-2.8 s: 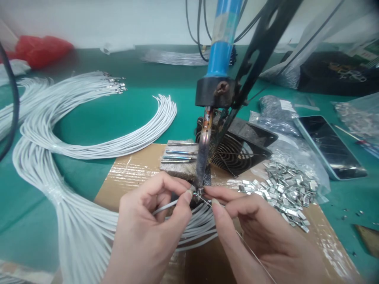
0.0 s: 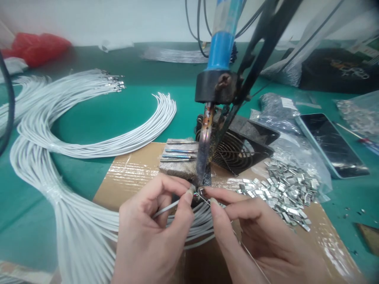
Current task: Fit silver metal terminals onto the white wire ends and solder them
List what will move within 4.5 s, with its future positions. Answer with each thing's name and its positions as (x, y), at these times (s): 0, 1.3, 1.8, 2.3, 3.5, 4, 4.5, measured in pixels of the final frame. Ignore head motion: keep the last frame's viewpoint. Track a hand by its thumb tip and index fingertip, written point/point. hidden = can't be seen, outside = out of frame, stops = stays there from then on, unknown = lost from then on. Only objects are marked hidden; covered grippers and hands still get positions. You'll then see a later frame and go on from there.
white cable: (167, 208) (165, 208) (166, 208) (164, 208) outside hidden hidden
silver metal terminal: (201, 191) (200, 191) (201, 192) (199, 192) outside hidden hidden
right hand: (208, 202)/(212, 224) (208, 204)/(210, 220) (205, 206)/(210, 216) (207, 203)/(209, 218) (364, 234)/(297, 229) (352, 235)/(291, 230) (338, 227)/(281, 224)

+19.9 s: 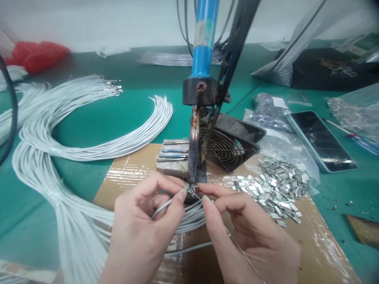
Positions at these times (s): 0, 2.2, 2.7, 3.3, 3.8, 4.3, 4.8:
thin solder wire: (236, 242) hidden hidden outside outside outside outside
white cable: hidden hidden hidden (194, 251) (186, 244) (180, 267) (177, 254)
silver metal terminal: hidden hidden hidden (255, 217) (237, 236) (215, 250) (213, 236)
left hand: (187, 192)/(184, 200) (165, 263)/(173, 268) (139, 232)/(143, 231) (225, 245)/(208, 260) (213, 231)/(205, 250) (234, 251)/(203, 267) (223, 236)/(200, 252)

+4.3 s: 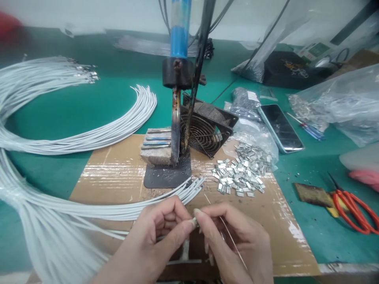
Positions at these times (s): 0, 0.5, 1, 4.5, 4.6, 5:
thin solder wire: (232, 240) (235, 239) (241, 240) (241, 231) (260, 223) (248, 227)
white cable: (165, 237) (162, 227) (168, 223) (170, 221) (164, 217) (161, 215)
silver metal terminal: (196, 219) (194, 208) (197, 213) (196, 211) (219, 201) (208, 203)
left hand: (211, 215)/(186, 235) (202, 206)/(183, 223) (202, 212)/(183, 229) (192, 208)/(183, 219) (193, 209)/(182, 218) (189, 205)/(179, 213)
right hand: (195, 208)/(196, 230) (193, 209)/(189, 208) (196, 217)/(193, 222) (204, 207)/(192, 209) (213, 199)/(209, 200) (204, 195)/(203, 203)

